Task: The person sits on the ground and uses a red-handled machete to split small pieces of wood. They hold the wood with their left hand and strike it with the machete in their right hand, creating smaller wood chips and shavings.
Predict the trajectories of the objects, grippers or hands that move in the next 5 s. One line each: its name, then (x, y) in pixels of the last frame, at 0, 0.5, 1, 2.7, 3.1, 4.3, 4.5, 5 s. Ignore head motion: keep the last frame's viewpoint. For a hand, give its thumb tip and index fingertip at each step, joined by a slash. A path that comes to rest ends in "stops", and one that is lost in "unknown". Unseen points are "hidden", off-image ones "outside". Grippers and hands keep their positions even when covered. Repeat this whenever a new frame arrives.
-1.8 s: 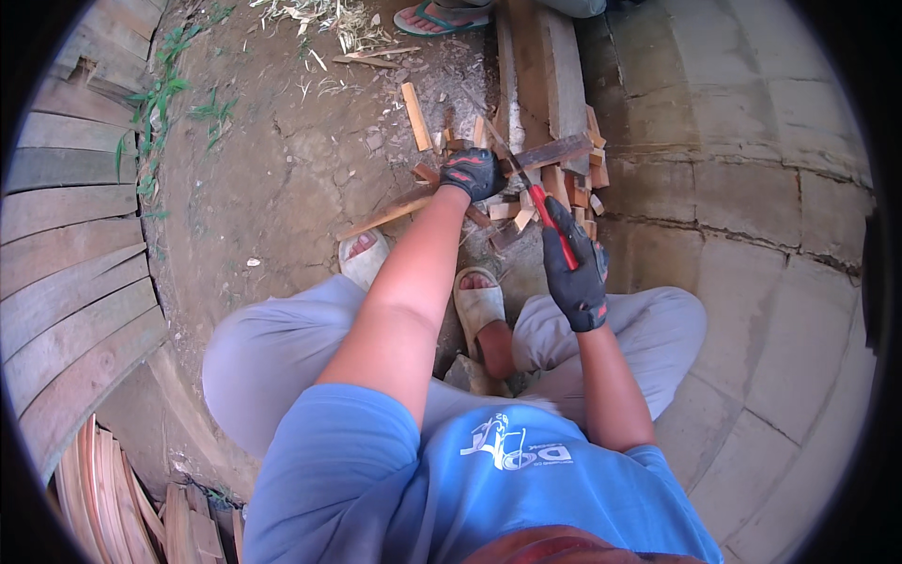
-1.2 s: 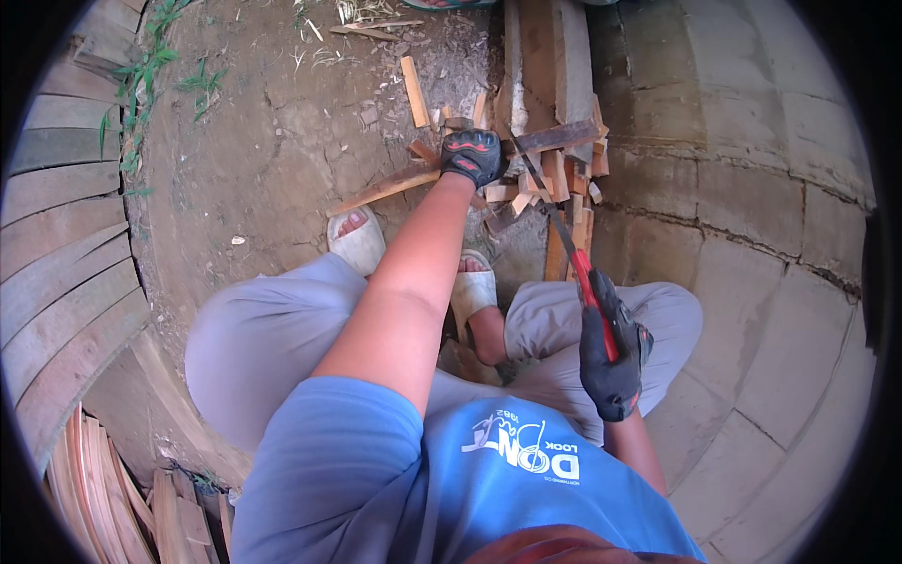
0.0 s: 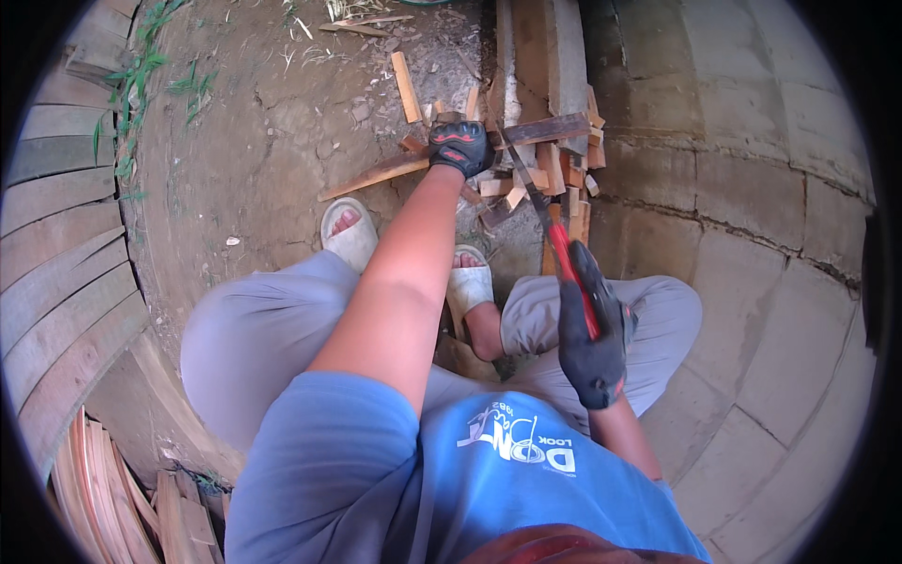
red-handled hand saw: (547, 219) (516, 146) (520, 166) (540, 156) (499, 128) (506, 193) (469, 215) (469, 215)
long pointed wooden stick: (451, 151) (452, 149) (455, 149) (450, 159) (420, 70) (448, 107) (451, 117) (456, 98)
left hand: (484, 148)/(474, 139) (487, 140)/(478, 135) (486, 142)/(476, 136) (480, 141)/(470, 135) (475, 61)/(462, 51) (560, 98)/(537, 77) (572, 121)/(555, 98) (578, 157)/(567, 141)
right hand: (570, 289)/(575, 251) (533, 204)/(537, 169) (540, 225)/(545, 189) (591, 198)/(597, 176) (541, 264)/(557, 222) (579, 261)/(581, 231) (681, 218)/(709, 180) (594, 184)/(605, 171)

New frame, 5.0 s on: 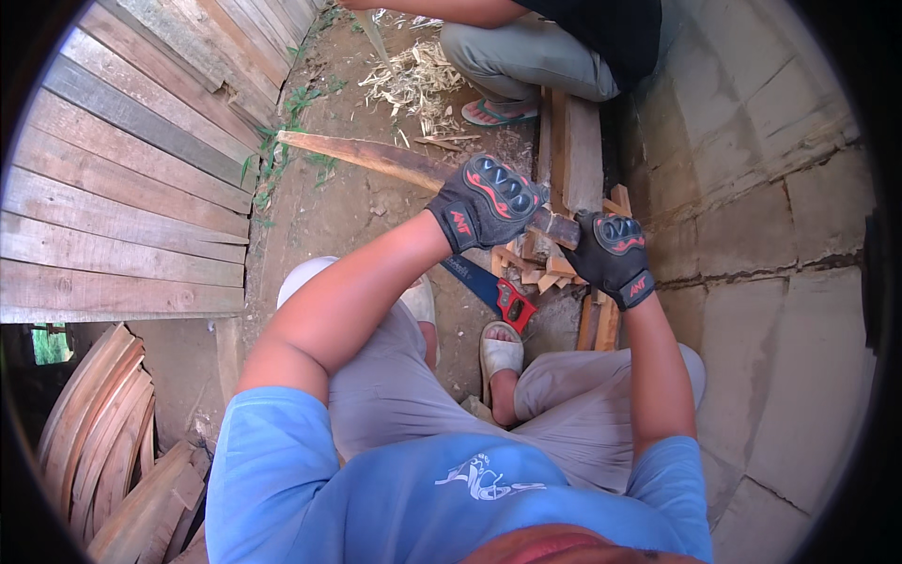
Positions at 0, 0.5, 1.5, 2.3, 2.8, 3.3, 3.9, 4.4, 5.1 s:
long pointed wooden stick: (451, 180) (457, 154) (449, 197) (501, 222) (522, 232) (514, 200) (519, 255) (497, 236) (497, 230)
short wooden offcut: hidden hidden hidden hidden hidden hidden hidden (617, 214) (601, 233)
left hand: (528, 211)/(522, 202) (498, 215)/(513, 200) (473, 217)/(475, 196) (512, 228)/(506, 213) (523, 238)/(518, 227) (514, 207)/(505, 196) (513, 264)/(509, 254) (516, 259)/(507, 245) (510, 240)/(493, 228)
right hand: (565, 241)/(579, 233) (505, 272)/(520, 263) (550, 263)/(562, 249) (613, 252)/(615, 244) (621, 233)/(622, 229) (632, 201)/(631, 191) (608, 263)/(611, 251) (580, 223)/(582, 235) (585, 220)/(579, 230)

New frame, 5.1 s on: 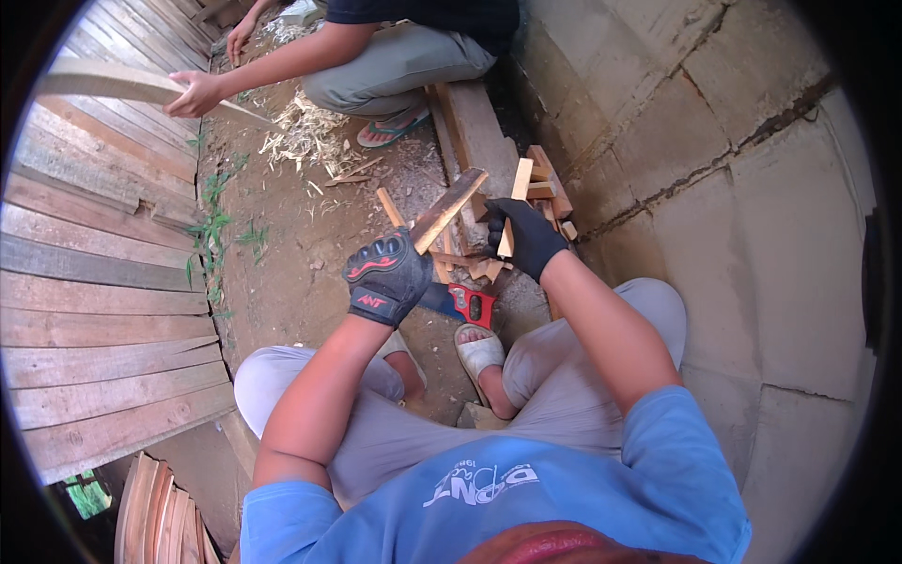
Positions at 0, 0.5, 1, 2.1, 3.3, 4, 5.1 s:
red-handled hand saw: (445, 299) (445, 299) (445, 299) (445, 299) (425, 307) hidden (546, 321)
long pointed wooden stick: (411, 247) (402, 259) (411, 264) (390, 259) (369, 238) (339, 225) (411, 227)
short wooden offcut: (516, 206) (564, 156) hidden hidden hidden hidden hidden
left hand: (426, 252)/(408, 246) (431, 259)/(410, 240) (444, 256)/(426, 240) (401, 268)/(395, 262) (382, 245)/(379, 236) (352, 226)/(353, 218) (421, 234)/(416, 223)
right hand: (494, 200)/(493, 212) (544, 163)/(553, 163) (522, 177)/(539, 138) (484, 314)/(493, 295) (465, 336)/(467, 317) unknown

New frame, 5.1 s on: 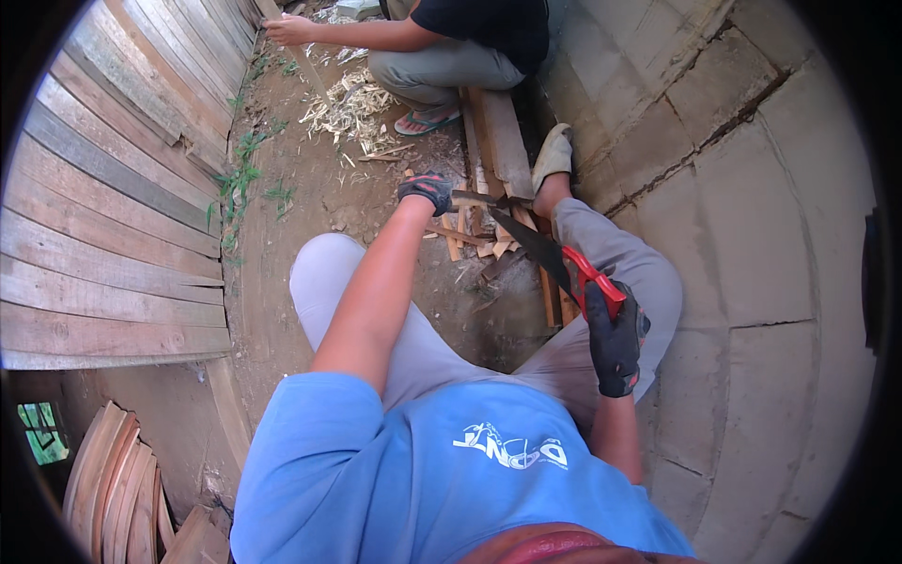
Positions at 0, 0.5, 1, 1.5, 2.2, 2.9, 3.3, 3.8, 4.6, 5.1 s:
red-handled hand saw: (550, 257) (536, 275) (541, 281) (543, 278) (548, 279) (488, 183) (479, 181) (492, 200) (513, 217) (519, 226)
long pointed wooden stick: (437, 195) (426, 182) (431, 186) (406, 184) (421, 178) (410, 173) (411, 172) (412, 174) (412, 167) (423, 165)
left hand: (445, 201)/(440, 193) (439, 189)/(434, 183) (439, 190)/(436, 187) (412, 188)/(405, 183) (434, 186)/(418, 178) (427, 177)/(418, 173) (429, 178)/(417, 171) (429, 181)/(413, 174) (429, 179)/(414, 169) (435, 175)/(401, 176)
right hand: (593, 290)/(605, 286) (570, 303)/(577, 305) (560, 311)/(566, 317) (546, 309)/(552, 309) (574, 327)/(573, 295) (518, 207)/(517, 196) (514, 199)/(507, 190) (532, 223)/(526, 212) (560, 249)/(551, 236) (554, 280)/(555, 257)

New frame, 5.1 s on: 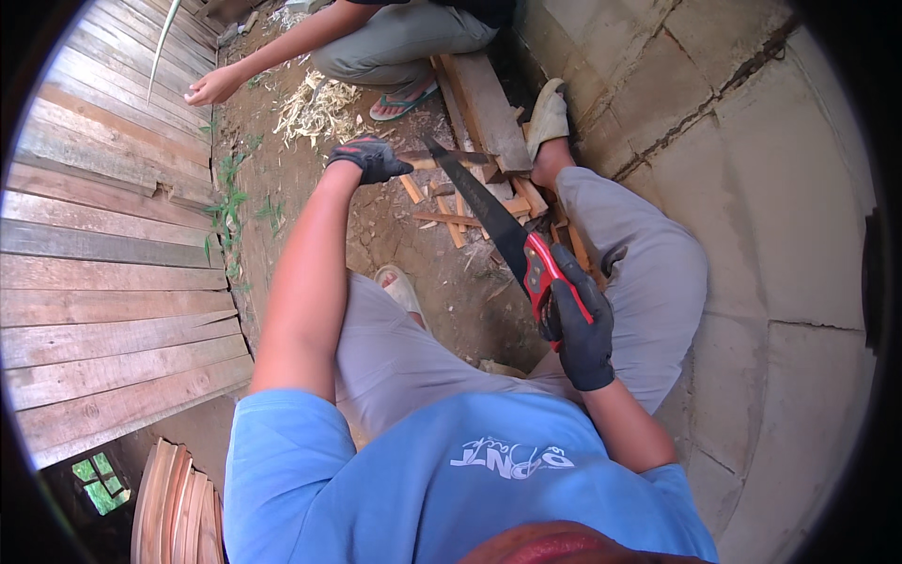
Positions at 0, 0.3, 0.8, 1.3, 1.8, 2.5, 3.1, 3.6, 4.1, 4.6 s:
red-handled hand saw: (506, 233) (560, 256) (523, 240) (492, 192) (481, 179) (490, 191) (486, 182) (458, 204) stops
long pointed wooden stick: (400, 159) (463, 162) (444, 176) (441, 181) (442, 184) (450, 180) (447, 176) (421, 193) (420, 192) (415, 185)
left hand: (414, 169)/(380, 176) (467, 171)/(431, 179) (448, 191)/(435, 188) (423, 194)/(416, 191) (417, 190)/(414, 189) (426, 183)/(423, 186) (420, 189)/(418, 189) (394, 212)/(387, 213) (386, 208)/(381, 210) (381, 200)/(376, 203)
right hand: (560, 285)/(561, 252) (600, 325)/(604, 293) (569, 284)/(568, 251) (531, 207)/(527, 189) (518, 196)/(516, 178) (525, 218)/(526, 194) (519, 210)/(521, 189) (487, 243)/(489, 217) (492, 242)/(492, 219) (496, 239)/(495, 214)

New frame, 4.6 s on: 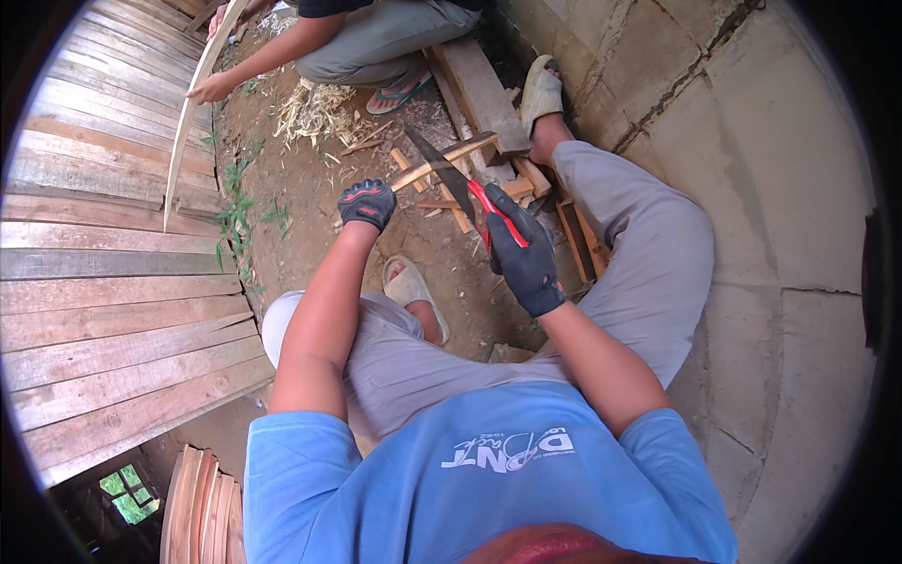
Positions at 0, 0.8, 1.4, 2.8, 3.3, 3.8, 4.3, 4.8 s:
red-handled hand saw: (458, 183) (513, 174) (522, 218) (491, 213) (494, 214) (494, 217) (564, 258) (434, 184)
long pointed wooden stick: (414, 173) (437, 190) (489, 164) (435, 194) (430, 190) stops
left hand: (382, 191)/(378, 194) (410, 180)/(415, 167) (464, 123)/(468, 75) (445, 215)/(410, 207) (431, 214)/(399, 205) (429, 216)/(400, 206) (413, 218)/(399, 209) (419, 215)/(409, 211)
right hand: (493, 219)/(492, 194) (518, 224)/(529, 171) (499, 228)/(507, 220) (492, 233)/(492, 228) (491, 233)/(491, 228) (489, 235)/(489, 228) (613, 326)/(617, 280) (488, 215)/(482, 175)

